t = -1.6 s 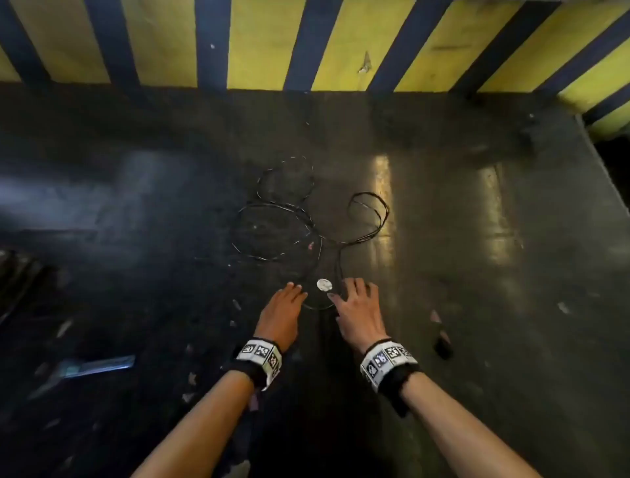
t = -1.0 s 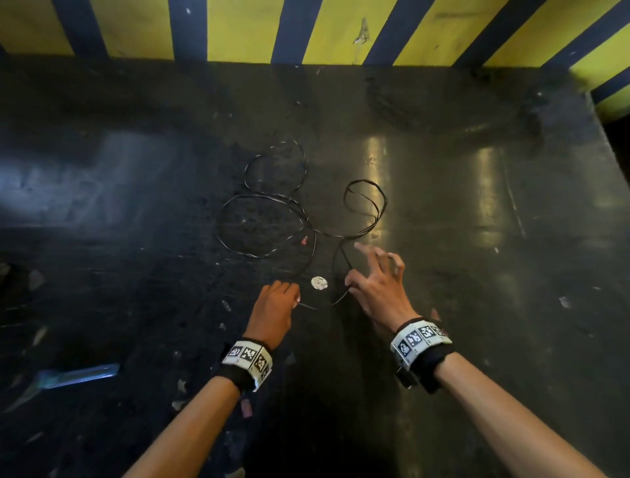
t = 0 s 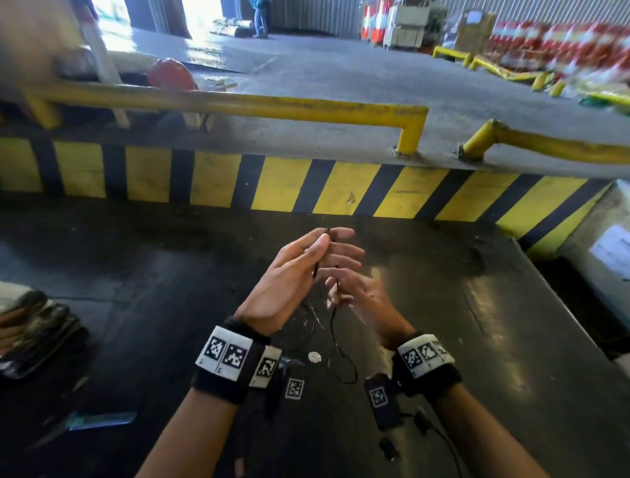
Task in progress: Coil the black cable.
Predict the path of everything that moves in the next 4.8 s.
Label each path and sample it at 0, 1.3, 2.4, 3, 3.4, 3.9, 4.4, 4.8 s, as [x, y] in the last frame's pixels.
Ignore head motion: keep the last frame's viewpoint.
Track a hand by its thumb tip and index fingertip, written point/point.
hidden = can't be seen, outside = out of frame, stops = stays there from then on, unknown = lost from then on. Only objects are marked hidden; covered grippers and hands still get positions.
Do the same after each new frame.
black cable: [330, 301] [347, 256] [336, 279] [286, 222] [333, 266] [284, 191] [331, 256] [286, 202]
left hand: [322, 239]/[347, 234] [346, 227]/[373, 222] [346, 266]/[368, 259] [293, 191]/[305, 180] [341, 245]/[362, 238] [280, 161]/[293, 144] [337, 238]/[361, 226] [282, 181]/[298, 166]
right hand: [338, 273]/[322, 283] [361, 187]/[359, 199] [380, 156]/[371, 179] [328, 281]/[335, 300] [352, 173]/[353, 186] [319, 323]/[319, 348] [343, 179]/[345, 195] [305, 300]/[304, 326]

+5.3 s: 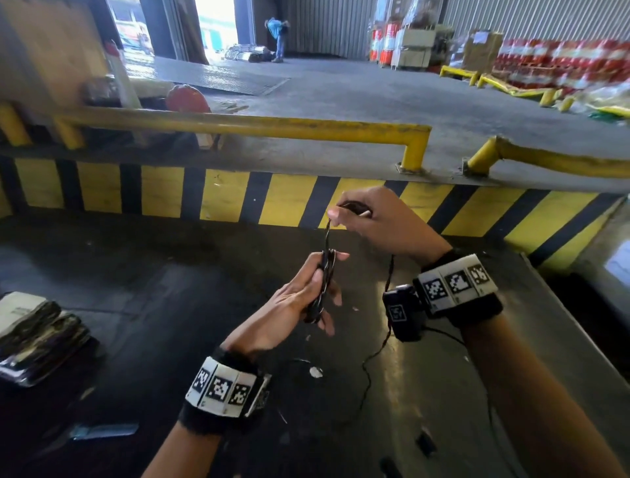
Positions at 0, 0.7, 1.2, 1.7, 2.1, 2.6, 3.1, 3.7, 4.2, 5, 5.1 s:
black cable: [322, 286] [284, 242] [313, 284] [276, 249] [302, 298] [263, 225] [301, 301] [260, 263] [302, 338] [310, 352] [312, 353]
left hand: [321, 269]/[344, 257] [286, 223]/[300, 215] [303, 267]/[332, 255] [277, 226]/[294, 218] [301, 279]/[322, 268] [249, 207]/[272, 194] [298, 283]/[322, 274] [251, 243]/[272, 230] [305, 313]/[324, 311] [295, 318]/[341, 330] [295, 318]/[337, 336]
right hand: [330, 209]/[335, 224] [306, 297]/[313, 315] [312, 239]/[315, 257] [297, 311]/[310, 333] [330, 196]/[337, 218] [284, 324]/[294, 357] [320, 225]/[323, 239] [281, 341]/[281, 366] [316, 310]/[320, 310] [333, 319]/[318, 325] [334, 320]/[323, 326]

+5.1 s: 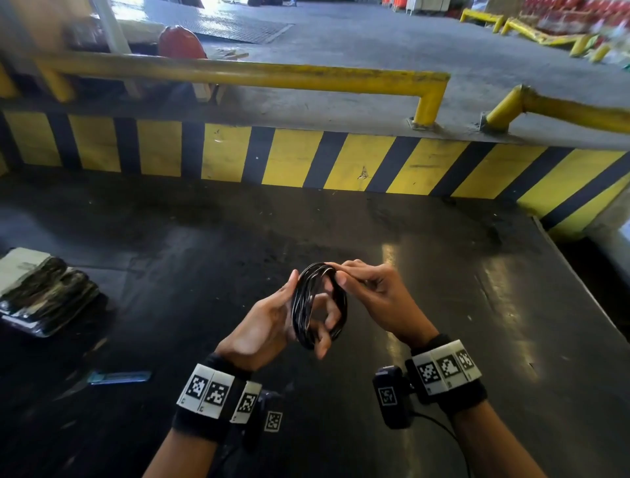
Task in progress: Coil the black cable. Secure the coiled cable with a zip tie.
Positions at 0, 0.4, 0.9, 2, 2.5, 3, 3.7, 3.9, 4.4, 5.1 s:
black cable: [318, 306] [342, 325] [376, 365] [368, 400] [353, 401] [350, 397] [353, 378] [354, 378] [352, 381] [343, 389]
black cable tie strap: hidden hidden hidden [439, 390] [432, 385] [434, 385] [427, 344] [427, 345] [413, 347] [386, 343]
left hand: [300, 271]/[344, 289] [339, 305]/[335, 301] [375, 335]/[370, 335] [371, 376]/[364, 381] [356, 377]/[350, 382] [352, 374]/[348, 378] [352, 354]/[346, 357] [354, 353]/[347, 355] [352, 355]/[345, 358] [341, 360]/[332, 363]
right hand: [341, 274]/[329, 280] [356, 300]/[349, 291] [393, 341]/[386, 334] [432, 399]/[440, 391] [424, 391]/[423, 381] [427, 387]/[422, 377] [430, 352]/[429, 342] [425, 348]/[428, 341] [422, 351]/[418, 343] [394, 339]/[410, 341]

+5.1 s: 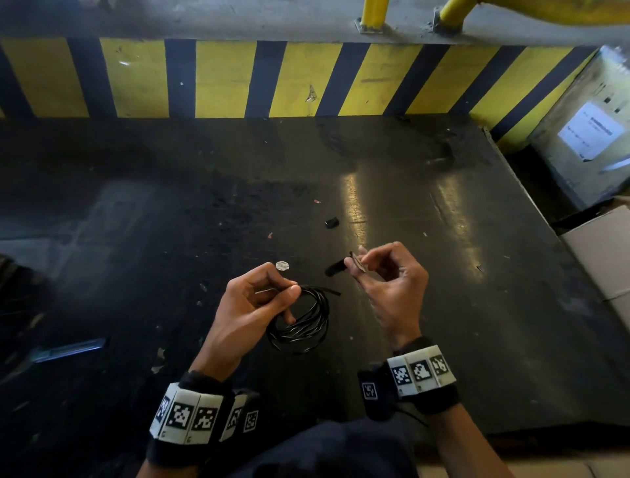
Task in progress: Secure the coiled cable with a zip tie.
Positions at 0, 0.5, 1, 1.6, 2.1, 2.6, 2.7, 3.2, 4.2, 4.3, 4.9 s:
black cable: [300, 319] [301, 318] [307, 324] [314, 326] [319, 324] [324, 310] [322, 288] [307, 244] [313, 294] [315, 291] [314, 264]
black cable tie strap: [338, 267] [330, 272] [324, 281] [322, 283] [326, 287] [326, 272] [313, 254] [276, 251] [314, 326] [315, 322] [314, 286]
left hand: [295, 292]/[286, 296] [296, 290]/[288, 294] [306, 292]/[297, 300] [311, 288]/[298, 295] [313, 291]/[300, 299] [314, 290]/[307, 287] [305, 273]/[298, 273] [290, 260]/[286, 259] [302, 277]/[294, 270] [305, 279]/[297, 270] [301, 251]/[300, 253]
right hand: [349, 263]/[365, 262] [324, 276]/[319, 276] [325, 273]/[317, 292] [326, 314]/[315, 282] [321, 292]/[327, 284] [325, 271]/[329, 268] [327, 261]/[333, 252] [332, 245]/[335, 232] [312, 268]/[312, 256] [316, 265]/[314, 257] [338, 221]/[334, 217]

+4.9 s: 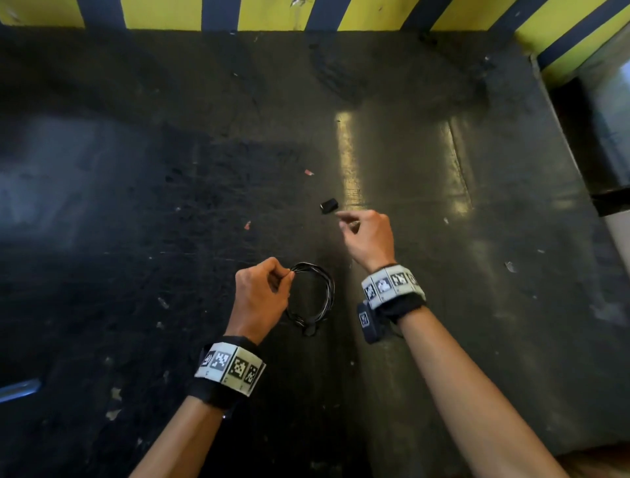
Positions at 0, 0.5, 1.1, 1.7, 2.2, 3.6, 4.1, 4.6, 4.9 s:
black cable: [308, 296] [285, 289] [285, 341] [261, 410] [252, 421] outside outside stops
black cable tie strap: [309, 329] [289, 321] [289, 380] [269, 452] [256, 468] outside outside outside outside
black cable tie strap: [329, 206] [326, 207] [326, 280] [326, 351] [315, 336] [310, 399] [308, 413] [313, 426] [314, 421]
left hand: [290, 275]/[289, 280] [270, 273]/[273, 271] [268, 321]/[268, 322] [238, 387]/[239, 392] [227, 397]/[226, 402] [272, 461]/[273, 471] [280, 470]/outside outside [283, 477]/[284, 477]
right hand: [340, 222]/[335, 214] [332, 212]/[324, 206] [328, 285]/[324, 280] [315, 347]/[319, 344] [319, 339]/[317, 335] [306, 403]/[313, 397] [305, 426]/[309, 417] [303, 436]/[314, 419] [308, 438]/[313, 414]

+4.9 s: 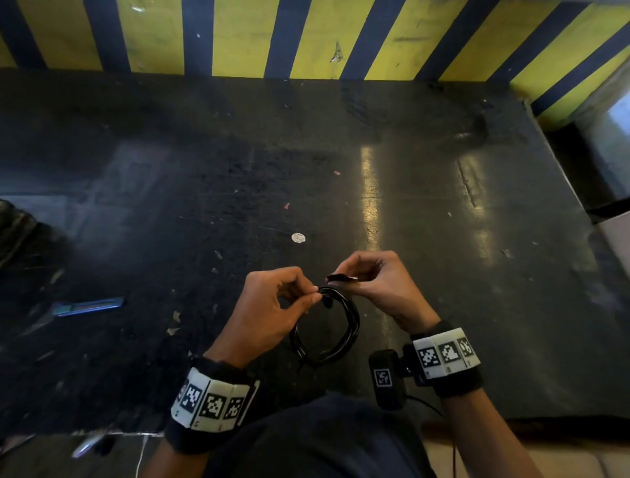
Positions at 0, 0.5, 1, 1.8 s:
black cable: [326, 325] [326, 328] [326, 334] [330, 274]
black cable tie strap: [308, 364] [308, 369] [306, 375] [296, 287]
black cable tie strap: [337, 281] [334, 277] [334, 295] [371, 260]
left hand: [315, 299]/[317, 294] [317, 300]/[315, 299] [316, 302]/[315, 300] [313, 288]/[299, 271]
right hand: [332, 286]/[336, 277] [336, 278]/[330, 289] [329, 316]/[325, 284] [358, 244]/[356, 259]

